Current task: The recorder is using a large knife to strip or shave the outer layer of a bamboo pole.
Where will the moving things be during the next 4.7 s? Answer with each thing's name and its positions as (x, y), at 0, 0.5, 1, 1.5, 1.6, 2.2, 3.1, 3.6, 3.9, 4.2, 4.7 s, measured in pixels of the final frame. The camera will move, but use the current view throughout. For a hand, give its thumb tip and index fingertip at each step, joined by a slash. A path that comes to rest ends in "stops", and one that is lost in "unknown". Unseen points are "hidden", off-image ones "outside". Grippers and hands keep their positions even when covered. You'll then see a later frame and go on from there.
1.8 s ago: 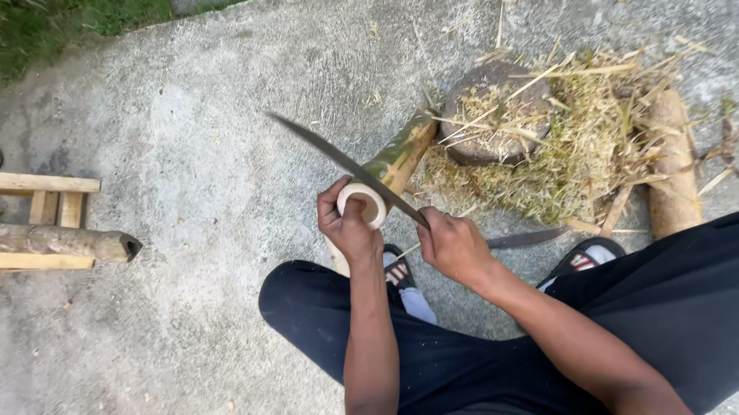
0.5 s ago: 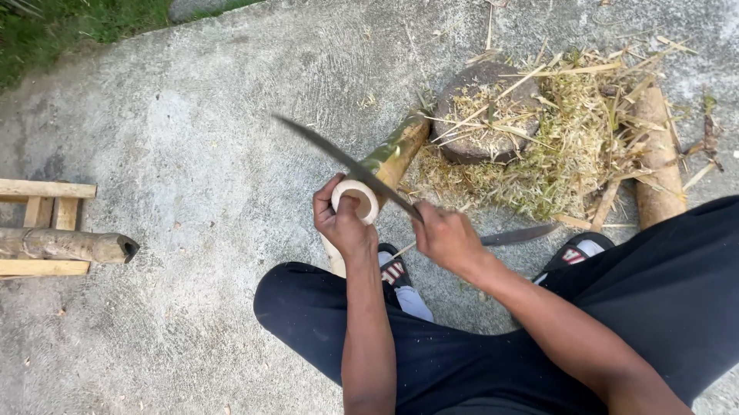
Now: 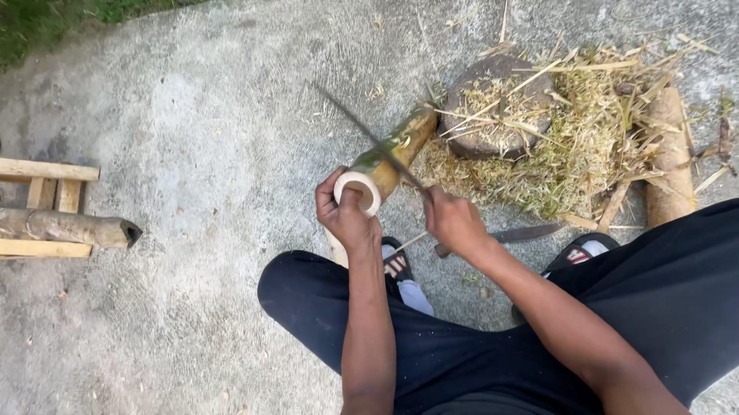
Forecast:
large machete with wrapped handle: (390, 159) (431, 129) (372, 173) (371, 173) (370, 174) (378, 174) (379, 174) (390, 162) (409, 158) (394, 161) (387, 166)
green bamboo pole section: (391, 156) (368, 167) (400, 150) (400, 152) (400, 152) (400, 153) (398, 154) (399, 153) (399, 158) (396, 155) (393, 154)
left hand: (354, 193)/(339, 173) (317, 193)/(302, 184) (357, 183)/(350, 173) (357, 188)/(350, 181) (360, 191)/(353, 180) (360, 190)/(353, 182) (353, 188)/(346, 181) stops
right hand: (429, 202)/(430, 205) (456, 169)/(455, 187) (419, 212)/(419, 223) (418, 215)/(419, 224) (420, 212)/(420, 221) (423, 204)/(425, 217) (425, 208)/(429, 218) (425, 200)/(429, 216) (435, 193)/(434, 213) (427, 208)/(429, 222) (427, 204)/(427, 223)

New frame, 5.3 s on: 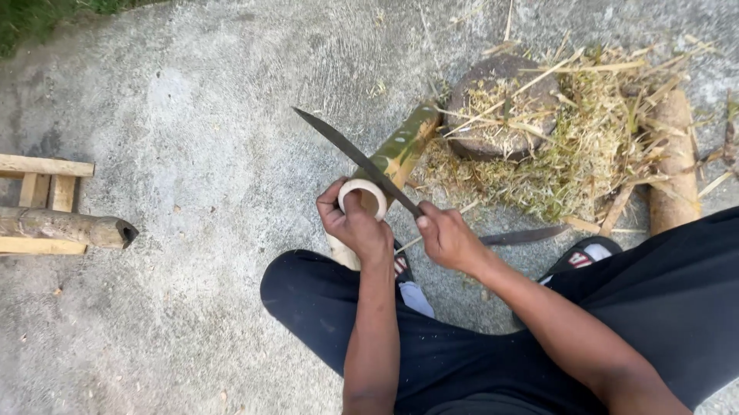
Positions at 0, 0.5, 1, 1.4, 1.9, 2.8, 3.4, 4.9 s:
large machete with wrapped handle: (379, 176) (382, 173) (370, 183) (392, 165) (392, 168) (375, 174) (385, 176) (399, 160)
left hand: (350, 192)/(341, 186) (349, 193)/(341, 190) (347, 194)/(340, 192) (342, 197)/(332, 193) (345, 200)/(336, 194) (350, 180)/(343, 169) (361, 184)/(355, 175) (361, 185)/(355, 175)
right hand: (417, 222)/(417, 228) (424, 214)/(427, 227) (420, 214)/(422, 223) (425, 205)/(428, 220) (426, 200)/(429, 213) (424, 223)/(421, 232) (427, 218)/(429, 225) (436, 201)/(436, 216)

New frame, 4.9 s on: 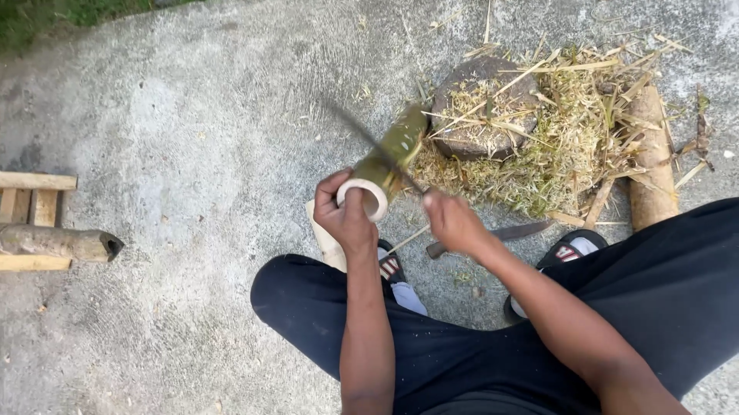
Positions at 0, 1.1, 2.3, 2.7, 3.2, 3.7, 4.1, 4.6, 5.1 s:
large machete with wrapped handle: (390, 163) (388, 163) (406, 162) (369, 173) (366, 181) (398, 156) (445, 132) (368, 185) (385, 171)
green bamboo pole section: (390, 154) (391, 157) (388, 161) (384, 159) (382, 159) (380, 162) (350, 168) (380, 163) (386, 161)
left hand: (354, 187)/(347, 177) (350, 188)/(342, 180) (346, 191)/(339, 186) (340, 191)/(333, 185) (341, 193)/(332, 185) (337, 192)/(329, 185) (299, 204)/(285, 197) (345, 199)/(330, 184) (360, 205)/(343, 189)
right hand: (427, 201)/(428, 217) (421, 200)/(422, 215) (433, 188)/(432, 202) (412, 216)/(415, 225) (413, 216)/(417, 229) (426, 194)/(423, 213) (460, 170)/(452, 198) (414, 223)/(414, 241) (423, 217)/(423, 229)

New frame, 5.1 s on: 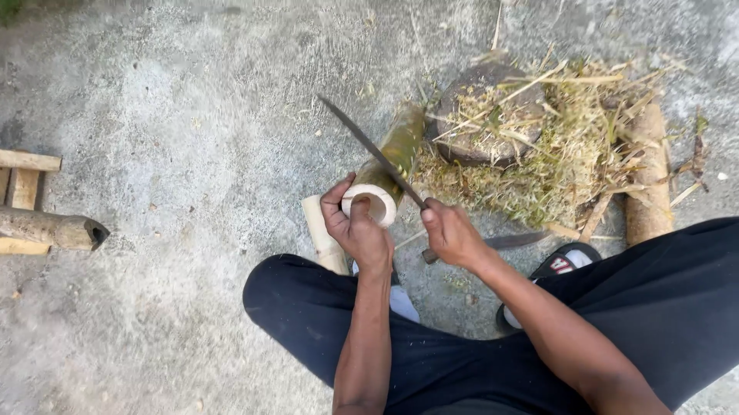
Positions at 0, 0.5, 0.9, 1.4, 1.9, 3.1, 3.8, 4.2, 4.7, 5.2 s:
large machete with wrapped handle: (390, 168) (375, 189) (397, 167) (376, 186) (382, 175) (373, 185) (373, 183) (374, 188) (367, 192) (389, 167)
left hand: (363, 203)/(347, 186) (366, 201)/(350, 190) (367, 201)/(350, 189) (358, 201)/(347, 191) (355, 195)/(343, 190) (355, 194)/(340, 188) (350, 197)/(338, 193) stops
right hand: (427, 218)/(425, 229) (422, 222)/(425, 232) (429, 213)/(434, 226) (421, 227)/(422, 233) (421, 215)/(423, 232) (415, 218)/(421, 230) (413, 218)/(417, 232) (410, 225)/(418, 232) (412, 219)/(419, 232) (423, 215)/(428, 230)

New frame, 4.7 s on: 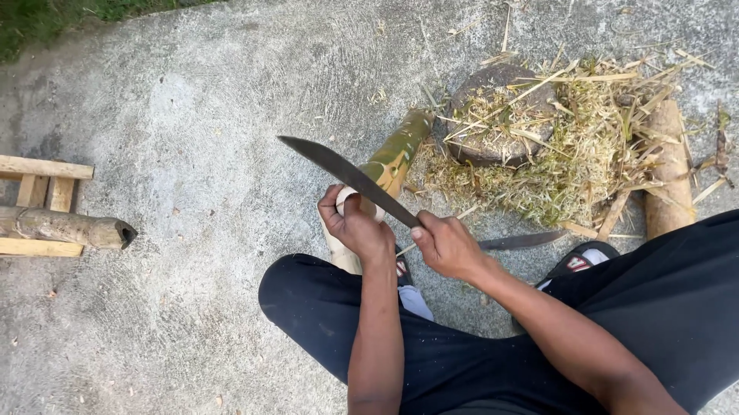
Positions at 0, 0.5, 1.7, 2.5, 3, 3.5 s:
large machete with wrapped handle: (372, 190) (394, 165) (381, 182) (375, 189) (380, 184) (385, 182)
left hand: (353, 194)/(342, 189) (354, 194)/(341, 185) (351, 198)/(338, 190) (359, 201)/(346, 187) (363, 201)/(350, 187) (369, 200)/(356, 185)

